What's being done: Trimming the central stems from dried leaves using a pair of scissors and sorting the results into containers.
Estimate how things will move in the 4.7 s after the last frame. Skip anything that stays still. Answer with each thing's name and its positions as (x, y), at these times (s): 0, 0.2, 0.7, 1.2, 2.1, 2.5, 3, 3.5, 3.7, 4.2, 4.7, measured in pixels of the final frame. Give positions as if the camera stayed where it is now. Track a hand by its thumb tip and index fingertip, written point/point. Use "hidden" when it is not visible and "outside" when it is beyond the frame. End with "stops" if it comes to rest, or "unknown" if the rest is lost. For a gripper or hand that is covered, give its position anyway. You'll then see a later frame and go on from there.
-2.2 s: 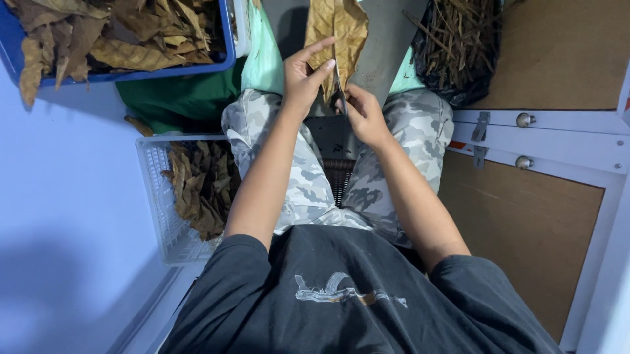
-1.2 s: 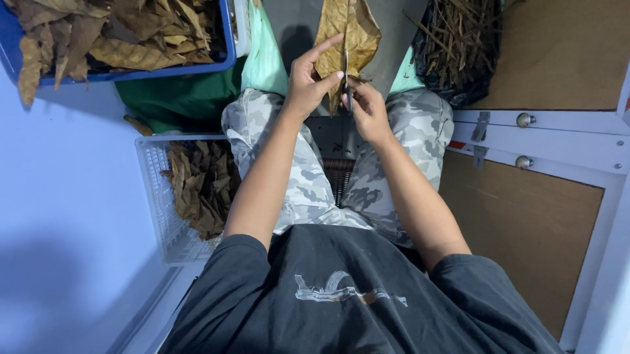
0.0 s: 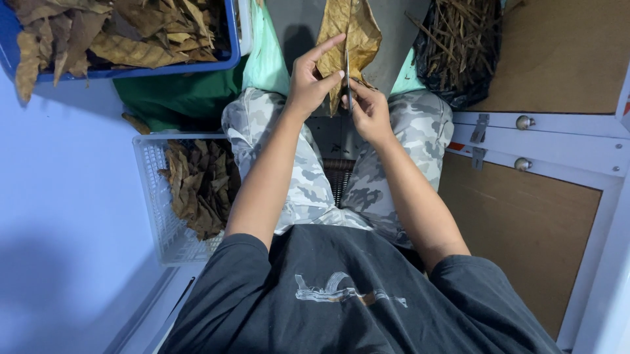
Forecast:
dried leaf with central stem: (348, 44) (347, 45) (344, 44) (350, 53) (346, 55) (343, 57) stops
left hand: (338, 77)/(343, 37) (339, 68)/(341, 40) (338, 65)/(335, 41) (339, 75)/(346, 45) (342, 72)/(341, 39) (339, 64)/(337, 42) (340, 67)/(337, 44) (350, 76)/(347, 49) (350, 75)/(347, 49) (348, 75)/(346, 48) (342, 74)/(346, 35)

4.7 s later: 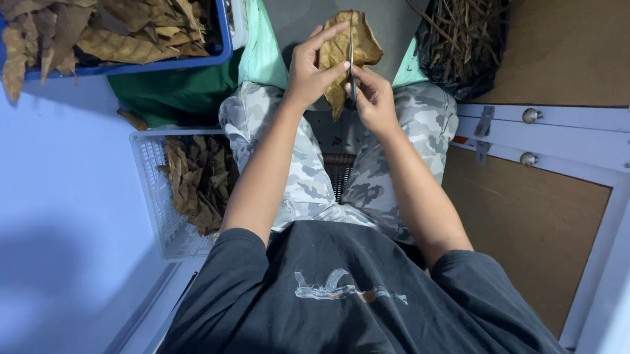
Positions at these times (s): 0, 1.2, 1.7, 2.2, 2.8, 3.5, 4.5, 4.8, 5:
black-handled scissors: (351, 72) (353, 67) (356, 66) (355, 67) (353, 68) (358, 66) (357, 64) (360, 48) (360, 35)
dried leaf with central stem: (346, 53) (341, 62) (342, 62) (340, 65) (337, 72) (338, 77) (338, 78) (333, 81) (333, 86)
stemless dried leaf half: hidden hidden hidden hidden hidden (378, 56) (379, 55) (371, 26) (380, 22)
left hand: (344, 67)/(348, 26) (346, 55)/(346, 28) (347, 60)/(348, 32) (347, 59)/(348, 31) (345, 52)/(345, 36) (349, 59)/(352, 39) (344, 59)/(350, 36) (334, 55)/(335, 29) (336, 51)/(336, 22)
right hand: (349, 86)/(343, 70) (349, 79)/(342, 65) (349, 80)/(346, 60) (347, 80)/(345, 60) (348, 82)/(341, 68) (351, 79)/(348, 68) (350, 76)/(349, 65) (357, 57)/(364, 43) (364, 56)/(369, 38)

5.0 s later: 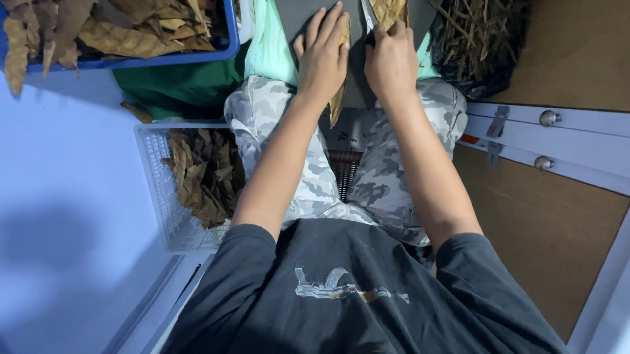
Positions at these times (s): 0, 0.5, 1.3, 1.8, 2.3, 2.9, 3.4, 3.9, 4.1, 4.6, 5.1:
black-handled scissors: (369, 26) (380, 27) (380, 27) (380, 27) (380, 27) (381, 38) (382, 46) (383, 53) (383, 56) (366, 77) (361, 84)
dried leaf with central stem: (341, 79) (352, 56) (343, 97) (349, 99) (340, 67) (369, 21) (363, 17) (366, 14) (365, 13) (361, 7) (362, 3)
left hand: (344, 43)/(345, 12) (358, 47)/(336, 8) (357, 49)/(344, 13) (350, 53)/(346, 26) (338, 46)/(341, 36) (350, 60)/(347, 23) (353, 64)/(355, 42) (355, 71)/(357, 45) (354, 71)/(356, 48) (353, 67)/(353, 40) (349, 64)/(351, 34)
right hand: (373, 48)/(379, 29) (396, 16)/outside outside outside (352, 55)/(333, 17) (389, 3)/outside (376, 68)/(389, 41) (377, 77)/(393, 60) (377, 78)/(389, 59) (367, 88)/(367, 79) (365, 92)/(358, 87)

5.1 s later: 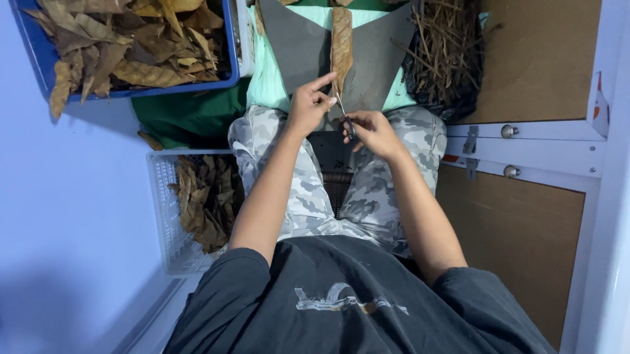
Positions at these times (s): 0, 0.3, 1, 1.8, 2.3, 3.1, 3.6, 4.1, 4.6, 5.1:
dried leaf with central stem: (342, 49) (345, 49) (345, 43) (349, 46) (355, 48) (351, 50) (350, 51) (350, 52) (354, 62) (353, 59)
left hand: (333, 99)/(334, 74) (333, 100)/(335, 74) (334, 98)/(335, 71) (341, 106)/(341, 74) (343, 110)/(344, 76) (340, 112)/(341, 74) (340, 112)/(340, 74) (339, 113)/(340, 75) (342, 122)/(347, 78) (345, 123)/(347, 74)

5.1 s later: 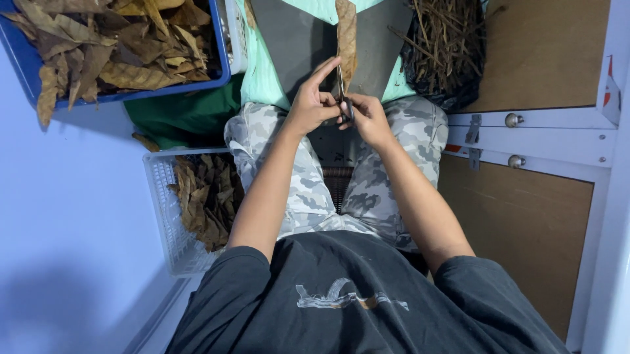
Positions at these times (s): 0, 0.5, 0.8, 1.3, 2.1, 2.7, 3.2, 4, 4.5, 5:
dried leaf with central stem: (346, 43) (344, 42) (345, 41) (342, 43) (328, 48) (340, 51) (342, 53) (342, 51) (341, 50) (334, 55)
left hand: (342, 111)/(342, 60) (342, 110)/(338, 56) (341, 110)/(338, 55) (339, 110)/(337, 55) (325, 80)/(324, 66) (332, 90)/(332, 59) (335, 92)/(334, 56) (334, 91)/(333, 55) (333, 91)/(331, 53) (331, 90)/(327, 46)
right hand: (343, 104)/(333, 101) (341, 104)/(333, 102) (342, 103)/(333, 103) (342, 103)/(335, 104) (336, 112)/(338, 115) (336, 108)/(339, 110) stops

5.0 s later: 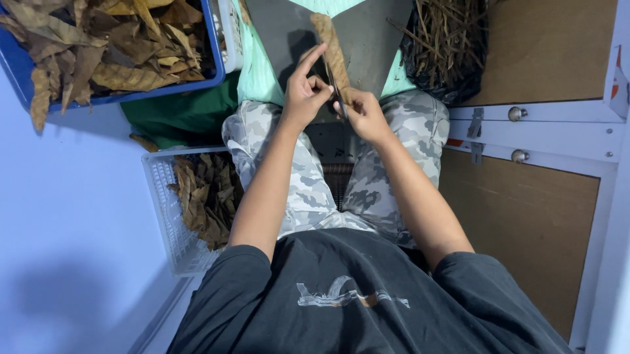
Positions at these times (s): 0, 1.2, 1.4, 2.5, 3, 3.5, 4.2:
dried leaf with central stem: (334, 56) (344, 62) (345, 61) (346, 62) (345, 62) (335, 70) (335, 70)
left hand: (332, 91)/(326, 48) (340, 105)/(335, 50) (340, 105)/(335, 50) (340, 106)/(332, 48) (336, 104)/(332, 50) (322, 76)/(319, 62) (326, 86)/(324, 57)

